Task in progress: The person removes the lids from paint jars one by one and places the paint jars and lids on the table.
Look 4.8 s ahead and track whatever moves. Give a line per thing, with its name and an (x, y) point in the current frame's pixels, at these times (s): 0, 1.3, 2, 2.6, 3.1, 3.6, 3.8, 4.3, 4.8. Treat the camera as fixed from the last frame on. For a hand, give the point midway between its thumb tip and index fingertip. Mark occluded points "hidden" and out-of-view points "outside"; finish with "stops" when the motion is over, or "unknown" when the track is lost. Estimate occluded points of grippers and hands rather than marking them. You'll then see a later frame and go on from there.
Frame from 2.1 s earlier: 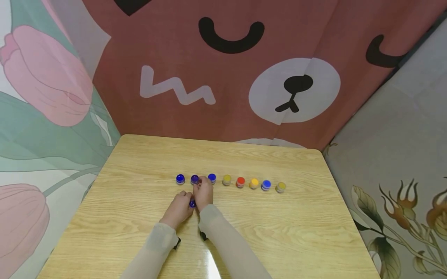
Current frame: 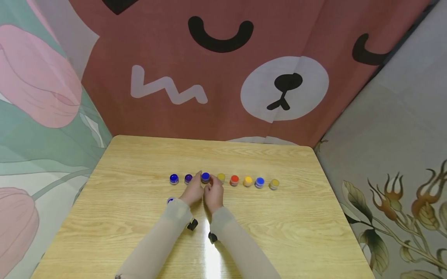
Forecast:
dark blue paint jar: (205, 178) (207, 187) stops
dark blue paint jar lid: (205, 176) (207, 184) stops
left hand: (202, 180) (206, 187) stops

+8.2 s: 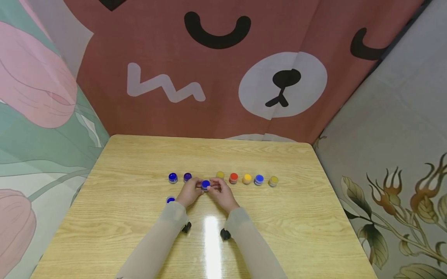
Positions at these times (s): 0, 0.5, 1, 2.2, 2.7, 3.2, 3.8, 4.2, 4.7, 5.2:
dark blue paint jar lid: (205, 184) (205, 184) (205, 183) (206, 183) (205, 184) (205, 185) (205, 184) (208, 182) (214, 185) (207, 199)
right hand: (210, 183) (210, 184) (210, 184) (214, 182) (206, 185) (206, 186) (206, 186) (210, 183) (217, 182) (210, 194)

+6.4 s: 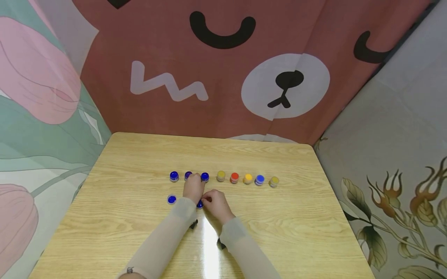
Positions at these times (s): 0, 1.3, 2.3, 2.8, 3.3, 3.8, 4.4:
ochre paint jar: (221, 177) (221, 177) (221, 187) stops
ochre paint jar lid: (221, 174) (221, 174) (221, 184) stops
left hand: (204, 182) (216, 180) (218, 184) stops
right hand: (203, 200) (227, 182) (228, 188) stops

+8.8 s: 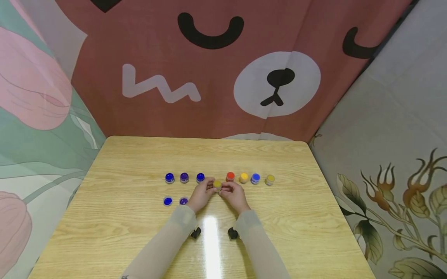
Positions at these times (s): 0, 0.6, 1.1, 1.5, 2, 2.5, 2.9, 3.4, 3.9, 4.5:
ochre paint jar lid: (217, 183) (218, 184) (217, 185) (217, 185) (212, 185) (213, 192) (214, 198) (215, 206) stops
left hand: (218, 185) (220, 183) (219, 186) (220, 185) (218, 185) (215, 200) (217, 208) stops

